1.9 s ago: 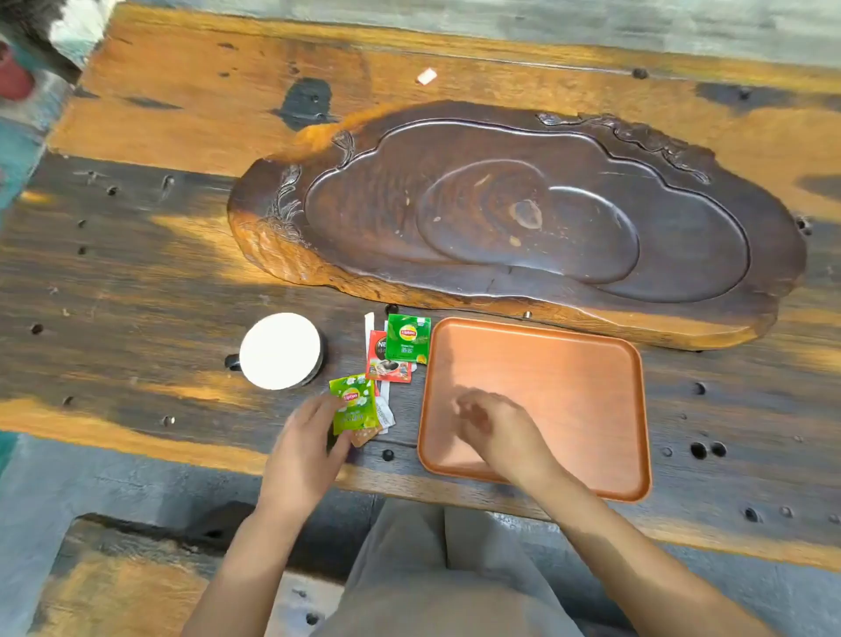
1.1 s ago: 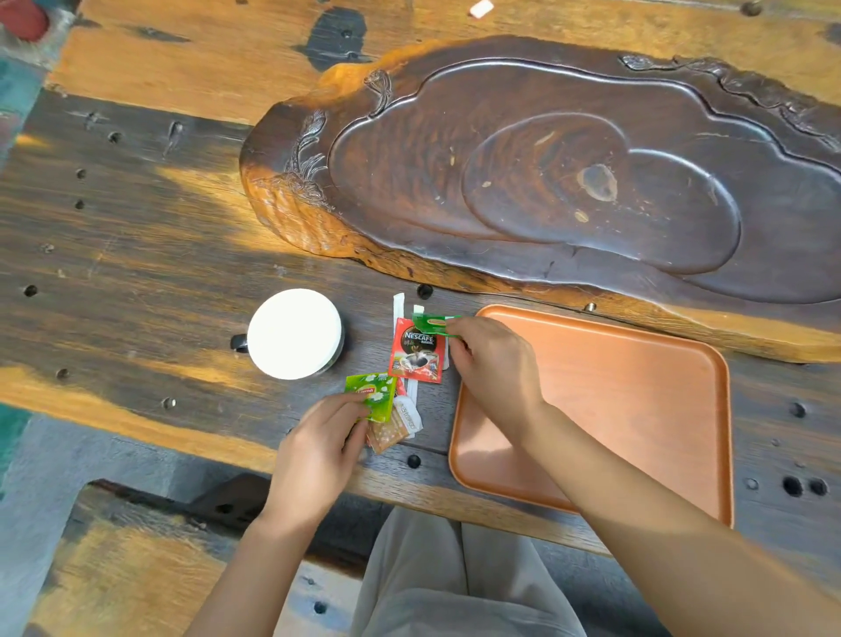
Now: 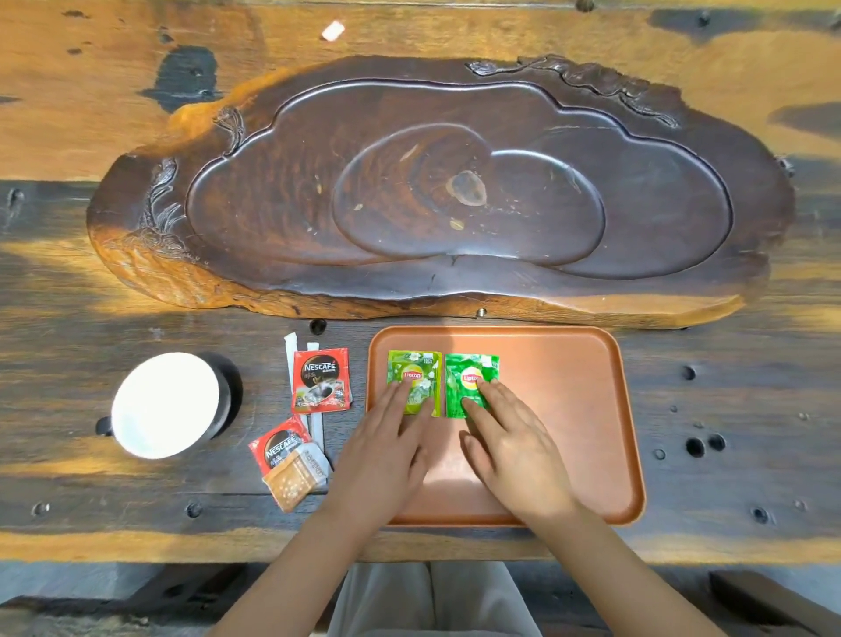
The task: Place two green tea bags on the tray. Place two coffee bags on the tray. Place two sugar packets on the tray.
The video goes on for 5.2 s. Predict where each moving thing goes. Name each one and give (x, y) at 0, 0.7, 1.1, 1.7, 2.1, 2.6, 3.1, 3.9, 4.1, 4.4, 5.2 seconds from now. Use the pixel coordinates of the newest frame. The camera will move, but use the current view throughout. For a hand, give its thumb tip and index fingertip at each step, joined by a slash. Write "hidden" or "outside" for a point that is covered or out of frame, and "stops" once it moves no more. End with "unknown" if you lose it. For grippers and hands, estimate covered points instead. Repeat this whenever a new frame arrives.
light green Lipton tea bag: (414, 382) (412, 361) stops
dark green Lipton tea bag: (472, 385) (474, 360) stops
red Nescafe coffee bag: (321, 380) (321, 380) (321, 380) (307, 387) (303, 383) (451, 426) (481, 450) (475, 429) stops
red Nescafe coffee bag: (281, 445) (281, 445) (280, 444) (279, 442) (231, 468) (386, 457) (416, 458) (411, 431) stops
left hand: (422, 445)/(426, 402) (426, 421)/(427, 372) (324, 423)/(324, 394) (278, 464)/(264, 444) (221, 469)/(220, 465) (378, 439)/(400, 418) (426, 497)/(432, 452) (413, 474)/(423, 436) (412, 475)/(422, 437) (389, 467)/(391, 432) (290, 493)/(286, 485)
right hand: (472, 432)/(472, 407) (472, 408)/(477, 388) (436, 394)/(433, 375) (313, 439)/(332, 397) (327, 413)/(316, 413) (479, 439)/(470, 440) (487, 484)/(490, 456) (489, 463)/(479, 436) (488, 462)/(479, 437) (472, 451)/(467, 427) (365, 408)/(343, 402)

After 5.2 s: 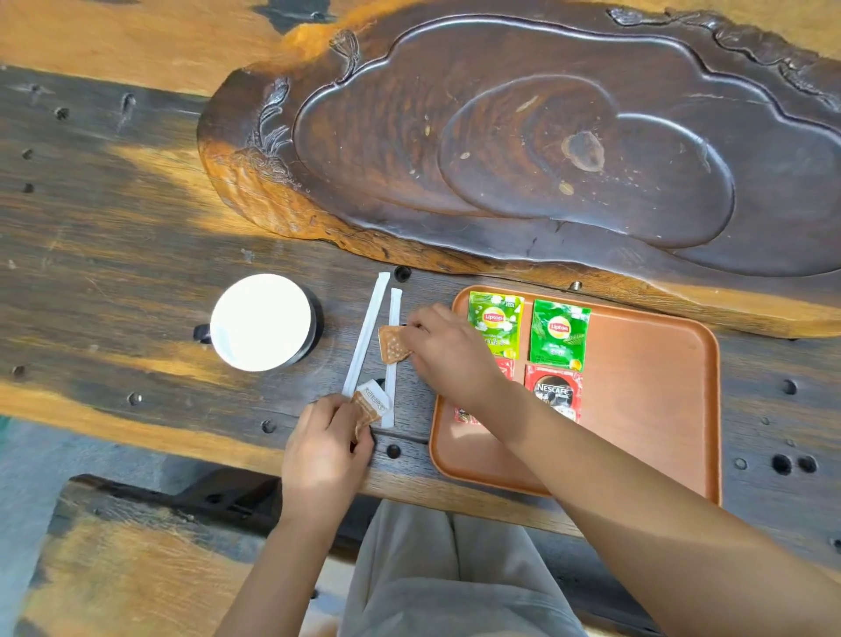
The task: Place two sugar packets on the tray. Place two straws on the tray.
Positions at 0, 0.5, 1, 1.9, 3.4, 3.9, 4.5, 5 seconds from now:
brown and white sugar packet: (368, 405) (420, 419) (485, 453) (479, 453) stops
brown and white sugar packet: (397, 344) (533, 437) (549, 468) (554, 468) (569, 473) stops
white paper-wrapped straw: (365, 335) (365, 335) (365, 335) (365, 335) (395, 334) (630, 393) (641, 407) (627, 406)
white paper-wrapped straw: (390, 365) (390, 365) (390, 365) (390, 365) (457, 357) (672, 406) (672, 417) (653, 412)
left hand: (362, 428)/(357, 421) (405, 436)/(406, 434) (472, 477)/(474, 467) (478, 516)/(489, 478) (399, 367)/(400, 360) (628, 422)/(632, 425) (646, 438)/(664, 377) (627, 450)/(651, 379)
right hand: (438, 362)/(419, 352) (553, 447)/(549, 449) (562, 485)/(558, 478) (558, 502)/(541, 478) (461, 369)/(465, 369) (677, 422)/(677, 424) (692, 438)/(691, 394) (659, 436)/(657, 387)

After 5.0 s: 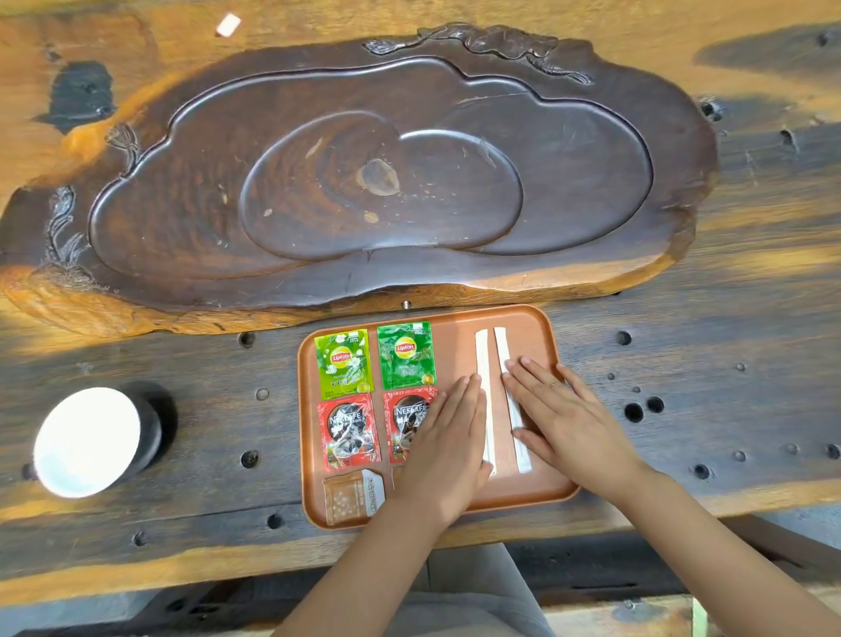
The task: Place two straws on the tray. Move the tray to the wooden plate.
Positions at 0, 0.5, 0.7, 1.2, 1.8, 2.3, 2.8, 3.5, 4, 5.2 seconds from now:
white paper-wrapped straw: (486, 402) (475, 405) (475, 404) (399, 159) stops
white paper-wrapped straw: (513, 399) (518, 400) (517, 399) (440, 154) stops
orange rectangular tray: (436, 415) (436, 415) (436, 415) (436, 415) (433, 418) (418, 417) (374, 271) (362, 169) stops
left hand: (490, 447)/(489, 374) (488, 446)/(491, 378) (489, 447)/(494, 378) (435, 423)/(432, 386) (299, 443)/(296, 441) (268, 444)/(282, 430) (194, 309)/(212, 278) (229, 197)/(242, 176) (232, 193)/(242, 171) (196, 386)/(205, 372)
right hand: (517, 423)/(511, 374) (523, 426)/(517, 377) (522, 426)/(516, 377) (512, 409)/(513, 388) (557, 403)/(562, 388) (569, 411)/(550, 371) (554, 261)/(534, 219) (499, 151)/(479, 129) (504, 154)/(486, 131) (333, 354)/(323, 331)

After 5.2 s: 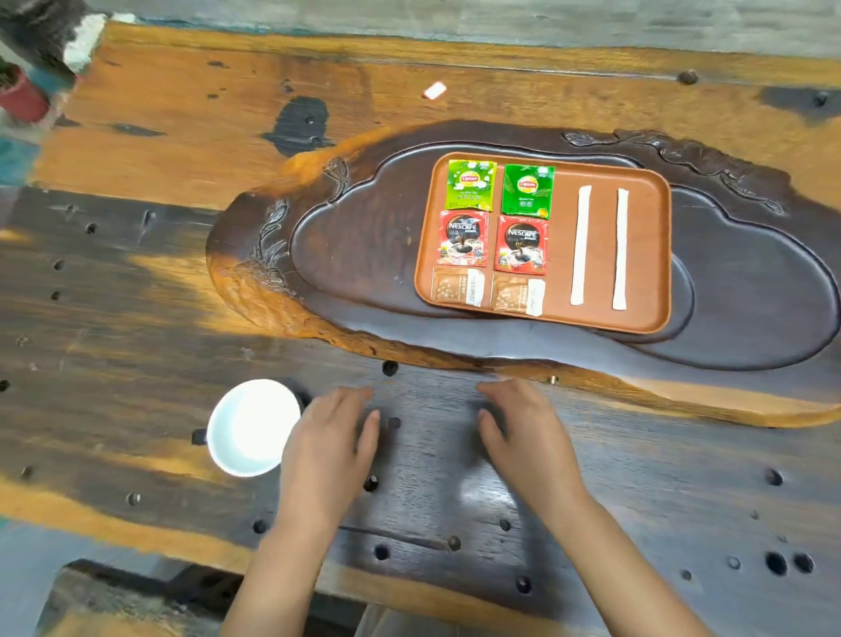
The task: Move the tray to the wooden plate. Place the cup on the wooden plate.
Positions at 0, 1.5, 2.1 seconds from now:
dark cup with white interior: (254, 427) (300, 348) (370, 216)
left hand: (372, 412)/(372, 397) (247, 361)/(257, 369) (322, 218)/(322, 222)
right hand: (486, 413)/(478, 387) (427, 446)/(413, 394) (427, 446)/(411, 394)

